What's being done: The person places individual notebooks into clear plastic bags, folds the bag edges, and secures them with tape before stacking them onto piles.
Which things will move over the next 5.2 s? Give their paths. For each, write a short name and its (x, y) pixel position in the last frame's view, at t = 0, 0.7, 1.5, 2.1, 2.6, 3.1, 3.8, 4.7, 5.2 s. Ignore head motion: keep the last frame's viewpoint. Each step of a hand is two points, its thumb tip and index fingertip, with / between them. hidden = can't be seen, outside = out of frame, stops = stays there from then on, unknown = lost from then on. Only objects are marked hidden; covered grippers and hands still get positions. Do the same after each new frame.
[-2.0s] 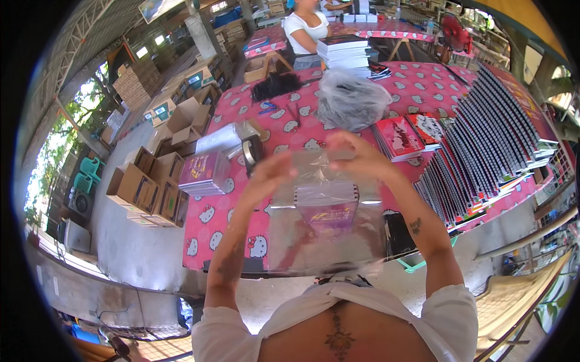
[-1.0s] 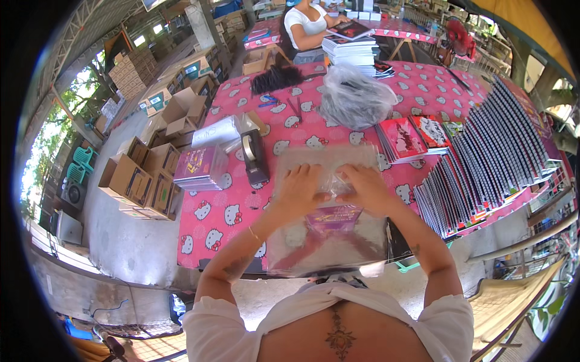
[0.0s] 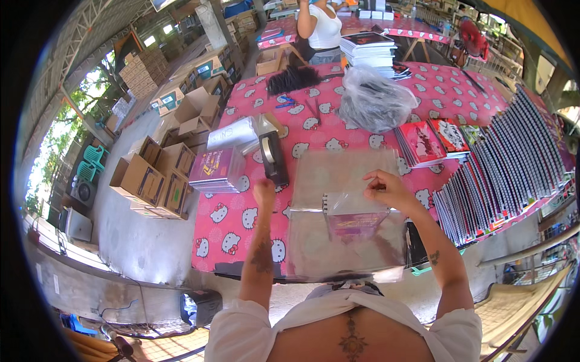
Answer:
plastic-wrapped bundle of purple notebooks: (355, 213) (349, 213) (210, 150) (216, 154) (224, 156) stops
bundle of spiral notebooks with purple and black covers: (542, 129) (542, 129) (542, 129) (542, 129) (542, 129) (540, 135) (543, 124) (353, 203) (363, 220)
left hand: (270, 180)/(271, 180) (345, 193)/(352, 193) (199, 158)/(199, 161) (207, 159)/(197, 175) (523, 153)/(542, 102) (524, 156)/(550, 117) (536, 147)/(537, 91) (327, 219)/(326, 203) (348, 238)/(348, 211)
right hand: (366, 193)/(365, 181) (361, 198)/(363, 174) (399, 200)/(400, 189) (427, 240)/(428, 230) (560, 192)/(566, 173) (566, 177)/(571, 155) unknown

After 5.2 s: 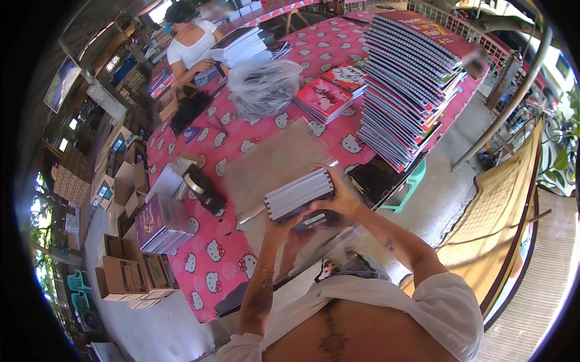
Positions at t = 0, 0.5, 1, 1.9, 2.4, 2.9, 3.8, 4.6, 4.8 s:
bundle of spiral notebooks with purple and black covers: (300, 196) (301, 192) (298, 191) (262, 153) (239, 162) (289, 187) stops
left hand: (299, 220)/(284, 197) (337, 207)/(302, 166) (310, 208)/(288, 181) (232, 170)/(239, 166) (211, 192)/(218, 186) (274, 189)/(268, 206) (289, 254)/(286, 252) (277, 260)/(280, 255) (268, 252)/(264, 246)
right hand: (311, 211)/(314, 165) (317, 208)/(314, 170) (313, 206)/(306, 173) (340, 192)/(327, 161) (342, 188)/(334, 164) (332, 176)/(327, 159) (348, 225)/(342, 219) (343, 222)/(341, 218) (337, 191)/(333, 188)

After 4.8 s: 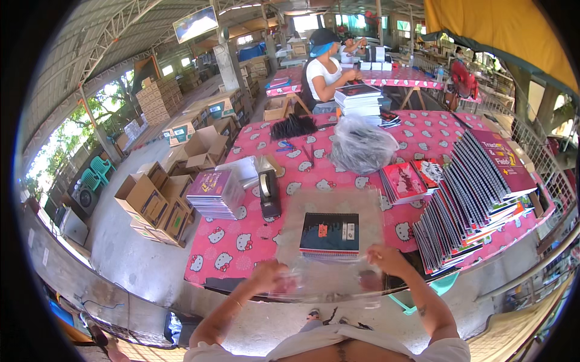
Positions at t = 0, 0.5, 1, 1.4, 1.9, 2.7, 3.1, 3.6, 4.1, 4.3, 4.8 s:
clear plastic wrapping sheet: (330, 244) (332, 237) (333, 233) (336, 239) (334, 233) (333, 240) (334, 240) (330, 241) (336, 237) stops
left hand: (284, 271)/(284, 265) (280, 223)/(286, 230) (326, 197)/(324, 198) (334, 201)/(335, 197) (329, 195)/(331, 191) (320, 230)/(321, 225) (326, 235)/(330, 228) (324, 248)/(326, 234) (267, 201)/(268, 203) (268, 199)/(269, 202) (295, 222)/(296, 225)
right hand: (369, 259)/(367, 255) (323, 267)/(324, 249) (316, 265)/(319, 247) (318, 264)/(318, 246) (311, 256)/(310, 241) (306, 254)/(313, 237) (348, 233)/(350, 220) (326, 258)/(332, 245) (336, 260)/(343, 240) stops

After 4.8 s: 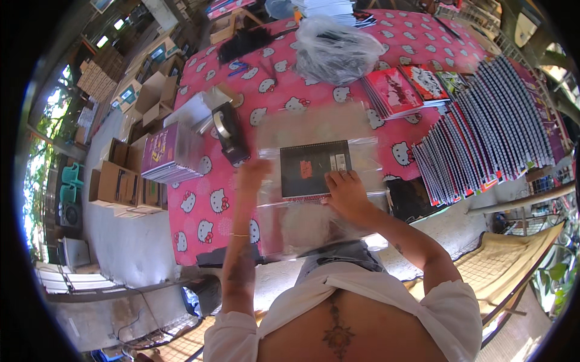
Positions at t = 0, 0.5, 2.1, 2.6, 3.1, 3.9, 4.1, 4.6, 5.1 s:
bundle of spiral notebooks with purple and black covers: (315, 169) (309, 170) (306, 181) (306, 181) (306, 181) (295, 165) (299, 167) (292, 183) (285, 187)
clear plastic wrapping sheet: (317, 170) (311, 170) (307, 182) (307, 182) (307, 182) (293, 158) (298, 162) (291, 178) (285, 183)
left hand: (264, 167)/(266, 168) (318, 175)/(301, 176) unknown
right hand: (326, 204)/(328, 178) (322, 193)/(328, 173) (465, 359)/outside (461, 356)/outside (524, 291)/(551, 245) (330, 134)/(322, 135) (323, 169)/(314, 139) (310, 195)/(303, 168) (268, 186)/(263, 155)

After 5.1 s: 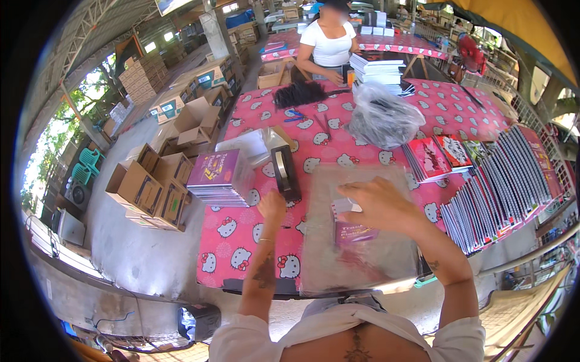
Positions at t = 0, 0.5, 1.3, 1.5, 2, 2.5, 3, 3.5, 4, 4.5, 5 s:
bundle of spiral notebooks with purple and black covers: (354, 223) (356, 221) (360, 220) (366, 217) (358, 218) (354, 228) (350, 224) (352, 219) (353, 228) (353, 230) (364, 234)
clear plastic wrapping sheet: (354, 219) (357, 217) (359, 214) (364, 206) (359, 212) (353, 224) (350, 220) (352, 214) (353, 224) (352, 226) (364, 229)
strip of clear tape: (277, 184) (358, 181) hidden hidden hidden hidden hidden hidden hidden hidden hidden
left hand: (279, 195)/(277, 195) (335, 189)/(339, 182) (371, 197)/(365, 159) (370, 204)/(360, 165) (350, 203)/(347, 184) (365, 168)/(357, 156) (361, 156)/(352, 145) (358, 163)/(349, 149) (363, 172)/(352, 158) (353, 192)/(339, 183) (380, 198)/(370, 174)
right hand: (344, 218)/(343, 192) (366, 220)/(365, 203) (374, 238)/(364, 216) (372, 203)/(370, 180) (370, 181)/(359, 167) (357, 195)/(346, 178) (360, 203)/(347, 185) (369, 205)/(356, 187) (372, 207)/(358, 187) (373, 205)/(359, 185) (376, 202)/(360, 176)

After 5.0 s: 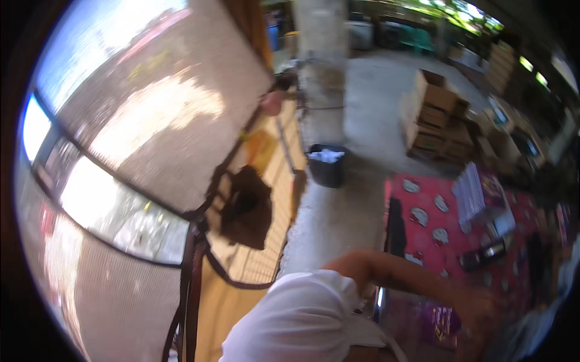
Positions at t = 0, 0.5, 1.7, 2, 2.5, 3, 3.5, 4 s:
bundle of spiral notebooks with purple and black covers: (439, 324) (452, 322) (449, 318) (448, 322) (448, 326) (459, 333) (443, 329) (451, 319)
clear plastic wrapping sheet: (442, 324) (458, 321) (452, 318) (451, 322) (451, 327) (459, 333) (450, 327) (454, 319)
left hand: (467, 335)/(487, 323) (463, 315)/(470, 310) (466, 240)/(464, 238) (482, 311)/(485, 308) (469, 327)/(482, 319) (453, 326)/(476, 307) (469, 299)/(476, 293) (476, 252)/(473, 252)
right hand: (467, 331)/(490, 314) (459, 329)/(470, 327) (467, 324)/(472, 322) (465, 328)/(473, 326) (467, 331)/(483, 330) (439, 338)/(443, 316) (457, 347)/(467, 343) (457, 317)/(465, 318)

